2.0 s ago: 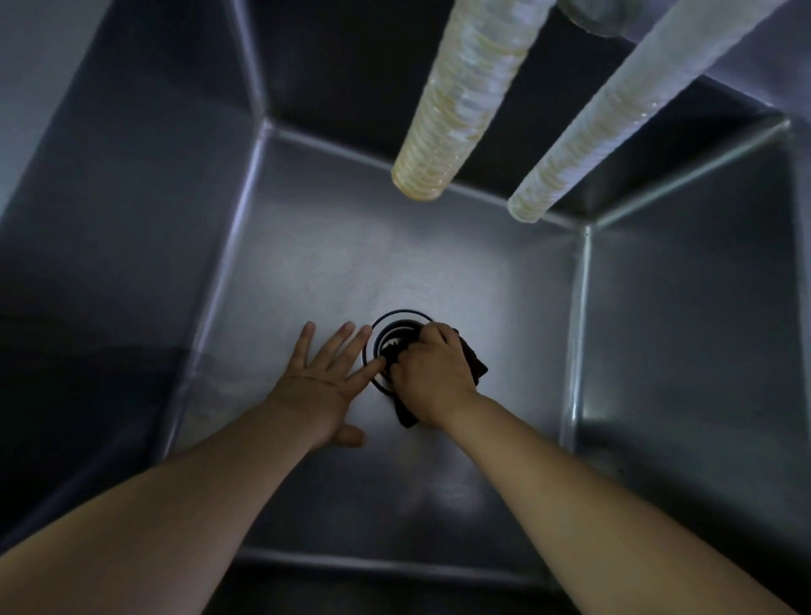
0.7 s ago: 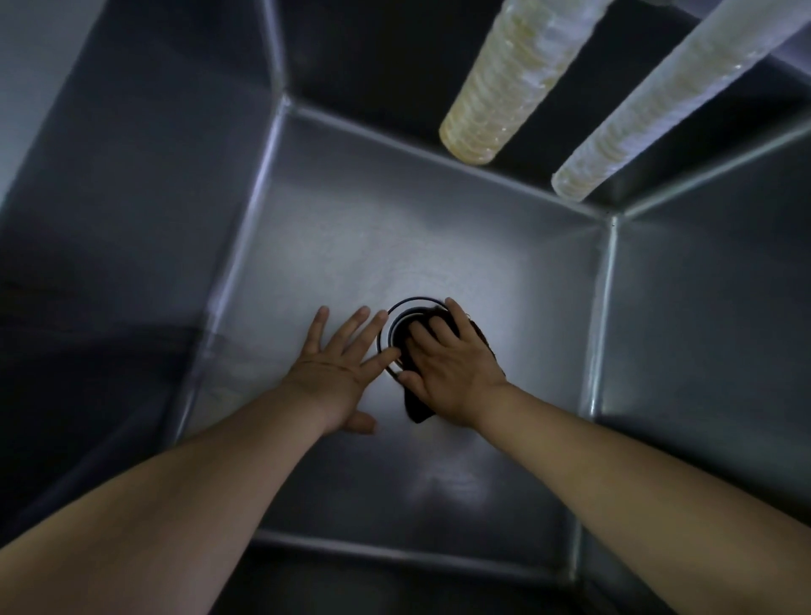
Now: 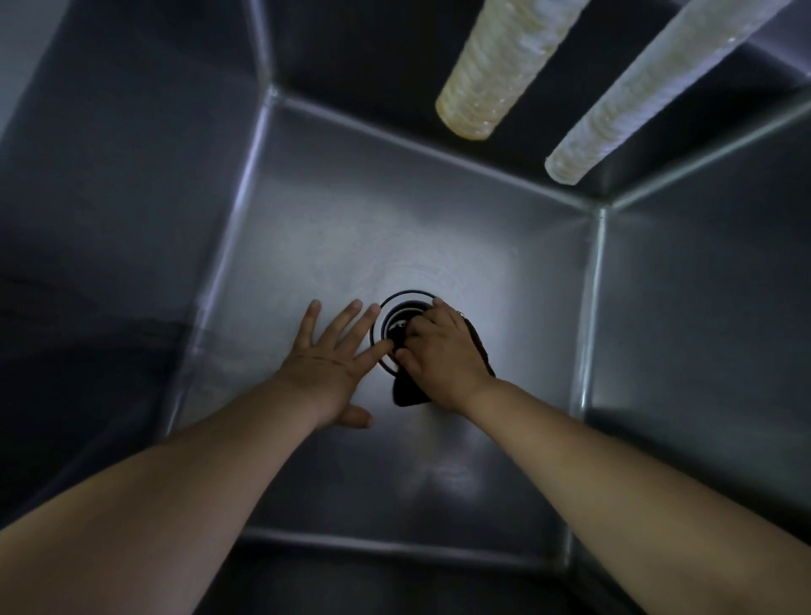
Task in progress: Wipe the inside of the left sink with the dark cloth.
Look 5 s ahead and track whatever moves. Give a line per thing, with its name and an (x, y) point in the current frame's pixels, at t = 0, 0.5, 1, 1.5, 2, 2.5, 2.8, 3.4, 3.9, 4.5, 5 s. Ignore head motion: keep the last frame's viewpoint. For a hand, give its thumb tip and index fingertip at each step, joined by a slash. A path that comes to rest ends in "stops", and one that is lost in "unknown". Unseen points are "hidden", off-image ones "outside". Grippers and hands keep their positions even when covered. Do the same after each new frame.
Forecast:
dark brown cloth: (440, 355) (441, 354) (449, 359) (480, 233) (416, 228) (435, 413) (316, 373) (357, 181) (260, 353) (408, 495) (325, 462)
left hand: (370, 417)/(390, 332) (370, 418)/(389, 333) (369, 419)/(389, 332) (369, 410)/(390, 328) (351, 398)/(388, 327) (245, 366)/(240, 335) (96, 277)/(111, 277) (116, 249)/(159, 250) (117, 241)/(147, 254) (136, 241)/(126, 265) (148, 233)/(111, 259)
right hand: (397, 340)/(403, 343) (392, 354)/(405, 343) (435, 376)/(446, 359) (447, 246)/(481, 206) (395, 256)/(401, 209) (418, 462)/(404, 413) (305, 415)/(278, 375) (317, 191)/(329, 142) (216, 399)/(204, 350) (413, 549)/(381, 522) (327, 504)/(290, 472)

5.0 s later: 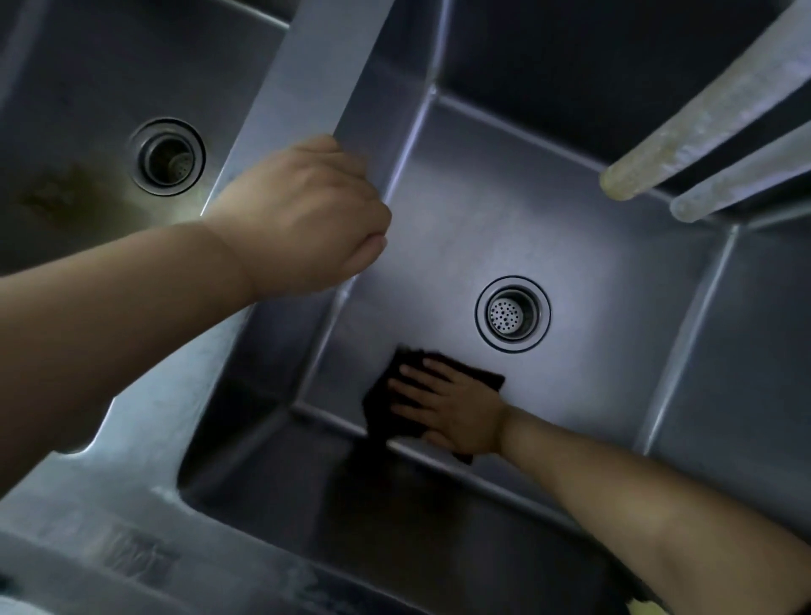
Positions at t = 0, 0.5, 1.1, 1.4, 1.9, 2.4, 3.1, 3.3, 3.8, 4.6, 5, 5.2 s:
dark brown cloth: (424, 399) (534, 227) (450, 384) (425, 248) (548, 191) (617, 279) (462, 336) (444, 351) (584, 341) (632, 342) (546, 411) (504, 445)
left hand: (382, 222)/(351, 232) (386, 224)/(355, 232) (382, 223)/(352, 230) (386, 222)/(355, 232) (383, 222)/(356, 233) (381, 231)/(352, 231) (370, 235)/(345, 236) (371, 231)/(342, 236) (389, 266)/(354, 259) (381, 256)/(333, 256) (337, 242)/(334, 251) (384, 304)/(394, 291)
right hand: (422, 429)/(398, 400) (506, 243)/(517, 204) (435, 416)/(419, 374) (400, 275)/(398, 231) (516, 209)/(534, 160) (583, 278)/(614, 245) (419, 336)/(457, 300) (401, 383)/(409, 329) (548, 360)/(544, 321) (591, 334)/(630, 310) (507, 376)/(559, 382) (475, 396)/(520, 420)

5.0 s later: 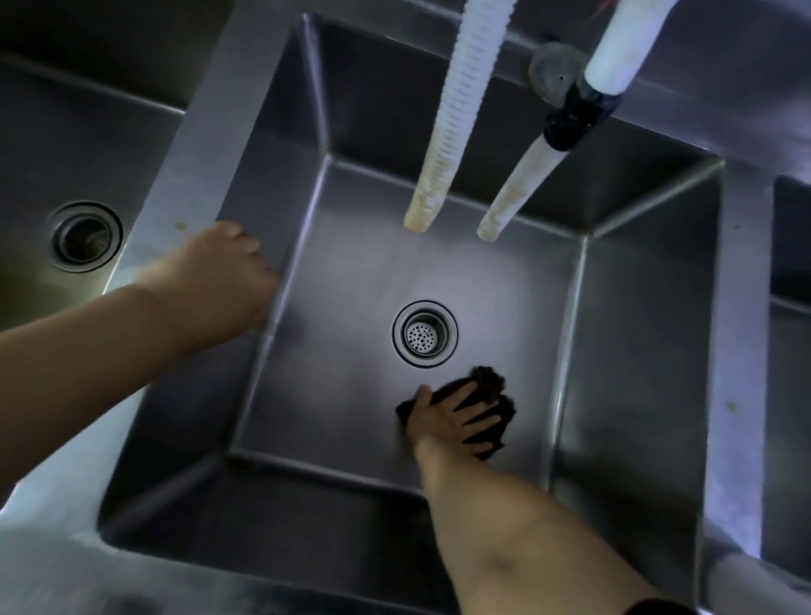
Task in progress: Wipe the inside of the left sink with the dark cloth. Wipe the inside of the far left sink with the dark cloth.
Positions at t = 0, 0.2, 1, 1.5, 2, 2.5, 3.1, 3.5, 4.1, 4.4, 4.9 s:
dark brown cloth: (463, 412) (432, 450) (525, 379) (536, 300) (546, 264) (451, 329) (408, 388) outside hidden outside outside
left hand: (235, 289)/(235, 297) (292, 337)/(298, 325) (364, 407)/(382, 329) (344, 439)/(359, 355) (358, 404)/(381, 327) (363, 386)/(372, 334) (261, 510)/(260, 438) outside unknown
right hand: (425, 387)/(471, 385) (400, 410)/(444, 426) (510, 331)/(548, 368) (511, 264)/(557, 283) (522, 251)/(556, 233) (431, 344)/(415, 308) (411, 406)/(398, 357) outside unknown

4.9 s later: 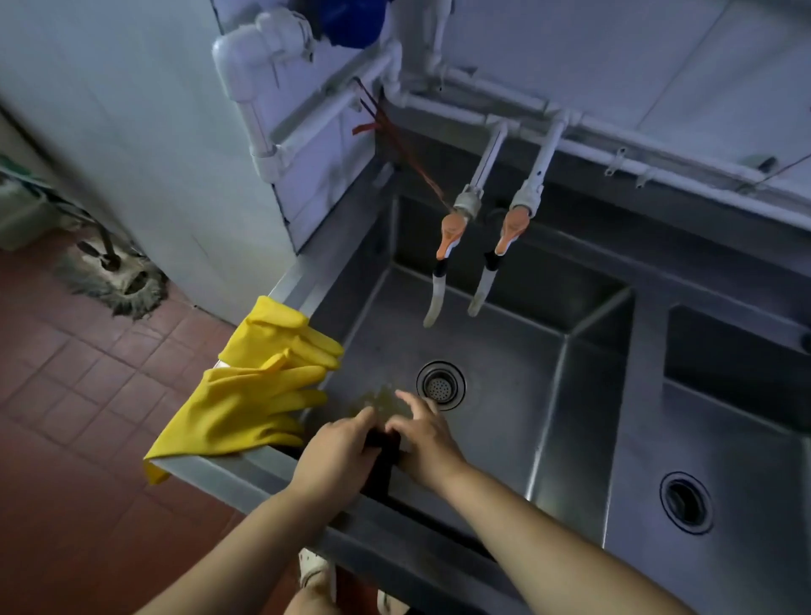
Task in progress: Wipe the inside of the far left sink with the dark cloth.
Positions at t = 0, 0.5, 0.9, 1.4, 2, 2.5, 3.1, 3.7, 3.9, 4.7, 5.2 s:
dark brown cloth: (381, 454) (425, 475) (445, 453) (473, 412) (512, 352) (490, 456) (532, 357) (499, 472) (511, 430) (463, 347) (380, 334)
left hand: (379, 444)/(376, 430) (399, 450)/(400, 439) (405, 413)/(412, 393) (410, 422)/(420, 376) (413, 432)/(421, 378) (412, 437)/(419, 379) (413, 440)/(419, 379) (413, 440)/(419, 379) (413, 438)/(420, 379) (382, 387)/(374, 350) (373, 381)/(366, 353)
right hand: (392, 445)/(383, 432) (449, 484)/(449, 474) (454, 460)/(444, 435) (455, 415)/(459, 387) (493, 349)/(504, 329) (463, 454)/(485, 426) (511, 348)/(542, 334) (478, 463)/(509, 453) (488, 418)/(518, 406) (440, 340)/(463, 322) (356, 340)/(366, 313)

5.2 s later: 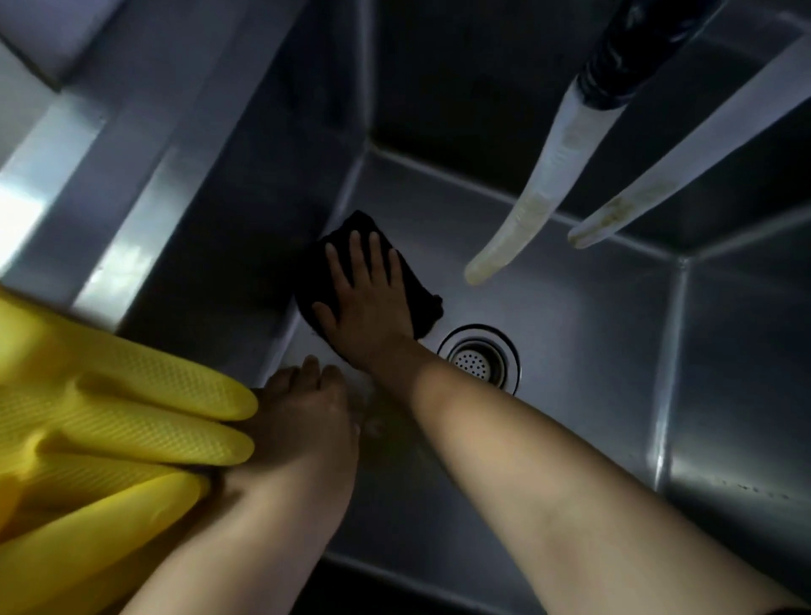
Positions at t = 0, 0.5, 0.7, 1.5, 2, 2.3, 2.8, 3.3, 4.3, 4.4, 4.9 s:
dark brown cloth: (365, 285) (583, 304) (623, 308) (389, 219) (358, 322) (407, 222) (348, 384) (413, 492) (296, 483) (304, 489) (468, 537)
left hand: (363, 412)/(340, 345) (377, 399)/(357, 344) (368, 394)/(360, 357) (360, 391)/(350, 335) (381, 408)/(381, 362) (398, 413)/(416, 363) (440, 425)/(464, 391) (196, 435)/(234, 335) (194, 396)/(209, 361) (196, 394)/(209, 363) (176, 389)/(206, 364)
right hand: (320, 302)/(333, 248) (550, 297)/(581, 258) (592, 293)/(636, 267) (350, 213)/(373, 169) (336, 368)/(307, 323) (371, 228)/(373, 181) (410, 443)/(398, 421) (381, 541)/(361, 470) (271, 533)/(229, 505) (291, 539)/(244, 518) (483, 591)/(425, 580)

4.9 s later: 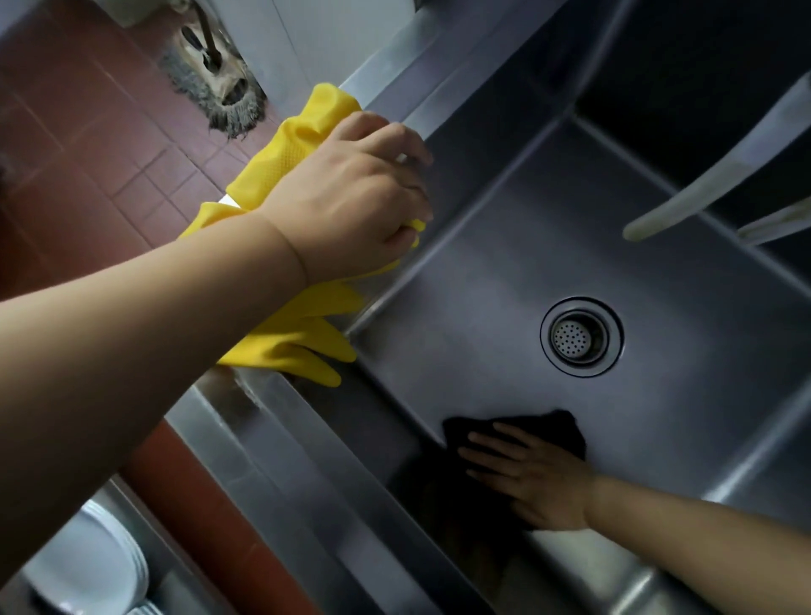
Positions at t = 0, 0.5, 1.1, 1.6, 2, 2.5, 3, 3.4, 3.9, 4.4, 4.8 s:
dark brown cloth: (513, 457) (402, 357) (482, 272) (437, 395) (510, 452) (419, 392) (442, 415) (470, 327) (506, 420) (558, 374) (536, 471)
left hand: (418, 215)/(431, 212) (419, 211)/(422, 212) (412, 209)/(419, 203) (412, 210)/(418, 206) (418, 205)/(422, 209) (415, 205)/(417, 209) (418, 206)/(415, 212) (420, 210)/(419, 213) (428, 210)/(419, 213) (434, 223)/(425, 210) (442, 235)/(437, 200)
right hand: (507, 500)/(467, 465) (381, 372)/(358, 343) (446, 274)/(456, 233) (418, 418)/(396, 395) (500, 502)/(465, 466) (394, 411)/(379, 380) (415, 437)/(401, 406) (452, 350)/(436, 316) (480, 460)/(458, 416) (523, 399)/(509, 355) (516, 513)/(490, 468)

